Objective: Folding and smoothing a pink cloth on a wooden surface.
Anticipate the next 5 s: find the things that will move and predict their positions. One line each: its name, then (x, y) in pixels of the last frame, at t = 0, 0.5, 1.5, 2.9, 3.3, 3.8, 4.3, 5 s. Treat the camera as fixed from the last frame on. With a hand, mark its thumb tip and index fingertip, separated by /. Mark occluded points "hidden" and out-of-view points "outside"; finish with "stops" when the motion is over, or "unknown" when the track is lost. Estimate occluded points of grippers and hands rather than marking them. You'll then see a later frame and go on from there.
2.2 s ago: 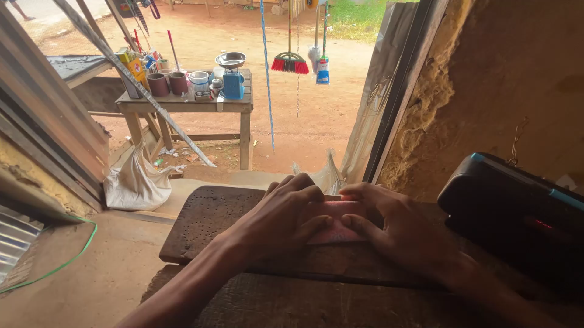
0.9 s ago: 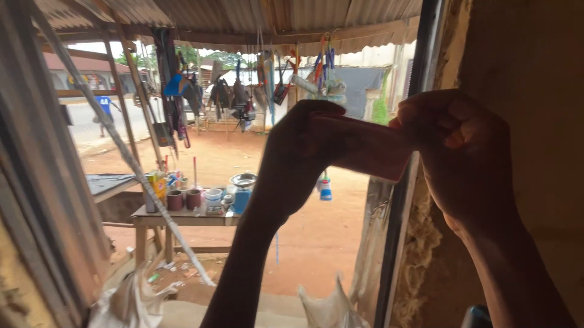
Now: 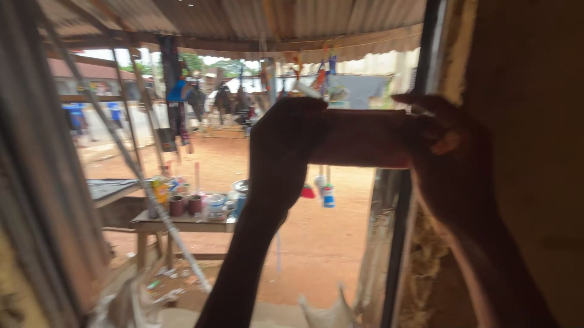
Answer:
folded pink cloth: (362, 138) (357, 140) (351, 164) (372, 166) (389, 153) (383, 156) (356, 167) (334, 169)
left hand: (323, 122)/(325, 108) (319, 118)/(323, 106) (332, 131)/(336, 122) (354, 160)/(357, 148) (323, 133)/(327, 132) (328, 133)/(336, 128) (347, 135)/(347, 130) (327, 125)/(330, 126)
right hand: (399, 127)/(393, 102) (390, 125)/(383, 112) (366, 154)/(361, 149) (366, 163)/(359, 147) (391, 142)/(375, 128) (384, 143)/(377, 133) (354, 154)/(344, 141) (346, 165)/(347, 183)

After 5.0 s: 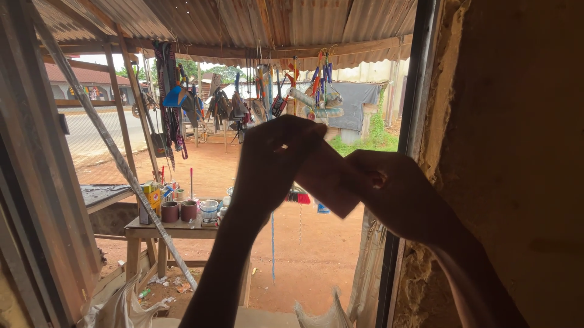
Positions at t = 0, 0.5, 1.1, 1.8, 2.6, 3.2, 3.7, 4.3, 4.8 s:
folded pink cloth: (327, 175) (336, 153) (349, 156) (360, 148) (344, 165) (358, 161) (330, 143) (348, 142) (346, 137)
left hand: (319, 133)/(322, 133) (305, 127)/(307, 123) (308, 138)/(310, 136) (308, 128)/(299, 116) (339, 156)/(341, 148) (348, 169)/(346, 143) (314, 135)/(311, 120) (313, 133)/(316, 132) (309, 130)/(314, 125)
right hand: (338, 171)/(340, 188) (376, 140)/(364, 143) (382, 139)/(374, 132) (397, 139)/(389, 128) (360, 149)/(356, 138) (377, 133)/(370, 130) (366, 149)/(361, 136) (381, 131)/(376, 126) (377, 134)/(376, 125)

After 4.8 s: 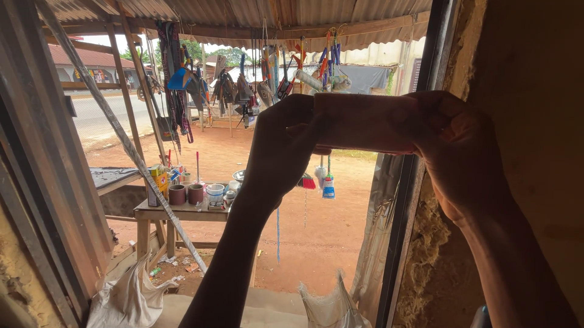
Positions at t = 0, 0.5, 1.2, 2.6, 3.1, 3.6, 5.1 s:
folded pink cloth: (365, 123) (361, 128) (368, 131) (368, 147) (364, 152) (364, 155) (356, 141)
left hand: (327, 115)/(331, 110) (325, 112)/(329, 111) (336, 115)/(332, 98) (347, 127)/(345, 119) (349, 128)/(345, 120) (350, 131)/(347, 125) (334, 115)/(343, 116)
right hand: (400, 119)/(398, 110) (392, 123)/(390, 117) (381, 127)/(379, 127) (369, 141)/(359, 123) (365, 143)/(356, 124) (367, 144)/(360, 126) (373, 135)/(375, 114)

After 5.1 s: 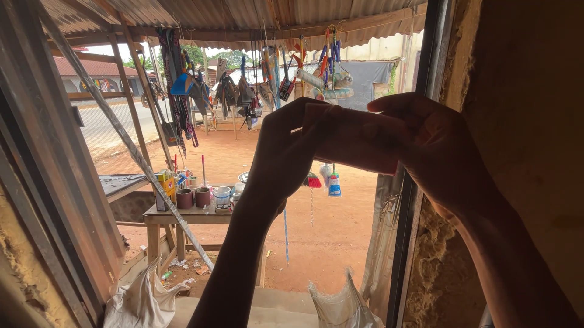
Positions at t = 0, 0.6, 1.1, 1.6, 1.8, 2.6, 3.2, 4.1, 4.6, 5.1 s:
folded pink cloth: (354, 138) (342, 129) (349, 135) (356, 136) (360, 149) (350, 131) (353, 129) outside outside outside
left hand: (331, 113)/(341, 115) (316, 99)/(326, 110) (323, 96)/(323, 112) (328, 101)/(329, 118) (340, 110)/(339, 124) (328, 103)/(330, 95) (314, 102)/(313, 99) (287, 325)/(293, 306) outside/(284, 317) outside
right hand: (371, 132)/(372, 111) (378, 125)/(373, 120) (375, 124)/(370, 120) (378, 126)/(374, 113) (373, 139)/(368, 146) (370, 135)/(367, 135) (386, 115)/(386, 107) outside outside outside

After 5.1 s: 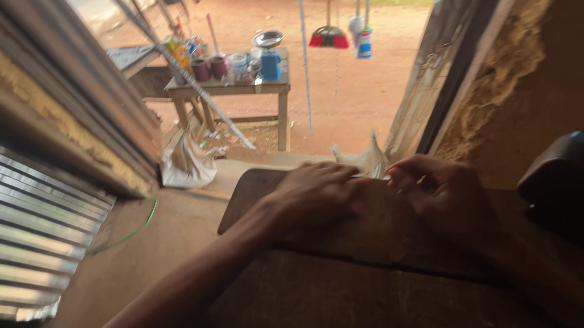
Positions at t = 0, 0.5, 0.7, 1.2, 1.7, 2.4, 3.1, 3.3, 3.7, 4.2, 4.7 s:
folded pink cloth: (333, 200) (303, 196) (307, 190) (342, 208) (304, 191) (297, 195) (378, 195) (368, 197) (324, 190) (270, 196) (370, 208)
left hand: (361, 197)/(359, 182) (332, 191)/(332, 168) (336, 172)/(330, 165) (356, 213)/(374, 186) (325, 172)/(321, 163) (320, 192)/(319, 171) (365, 118)/(376, 112) (340, 132)/(345, 128) (414, 162)/(407, 154) (404, 173)/(392, 164) (374, 155)/(368, 164)
right hand: (398, 177)/(391, 171) (407, 171)/(402, 168) (408, 174)/(403, 170) (414, 171)/(409, 167) (411, 174)/(405, 170) (419, 170)/(413, 166) (399, 180)/(391, 154) (368, 214)/(344, 189) (331, 204)/(314, 180) (336, 204)/(318, 183) (376, 222)/(350, 203)

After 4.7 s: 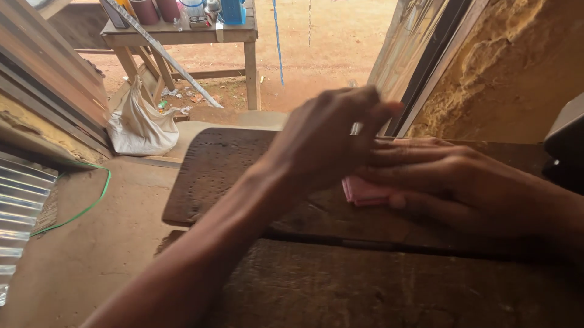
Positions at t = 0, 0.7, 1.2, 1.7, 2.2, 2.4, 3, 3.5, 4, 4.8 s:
folded pink cloth: (383, 183) (388, 162) (404, 158) (377, 159) (391, 176) (301, 150) (363, 164) (276, 155) (363, 166) (408, 161)
left hand: (392, 115)/(380, 127) (353, 122)/(334, 144) (384, 151)/(364, 151) (341, 57)/(343, 72) (423, 178)/(419, 129) (324, 150)/(322, 115) (391, 169)/(381, 131) (311, 143)/(290, 142) (343, 92)/(347, 92) (384, 116)/(359, 139)
right hand: (395, 202)/(358, 177) (397, 190)/(368, 149) (405, 156)/(415, 133) (402, 190)/(395, 157) (464, 124)/(442, 143) (443, 141)/(428, 157) (443, 135)/(429, 144) (429, 144)/(426, 152) (389, 202)/(357, 166) (411, 163)/(402, 119)

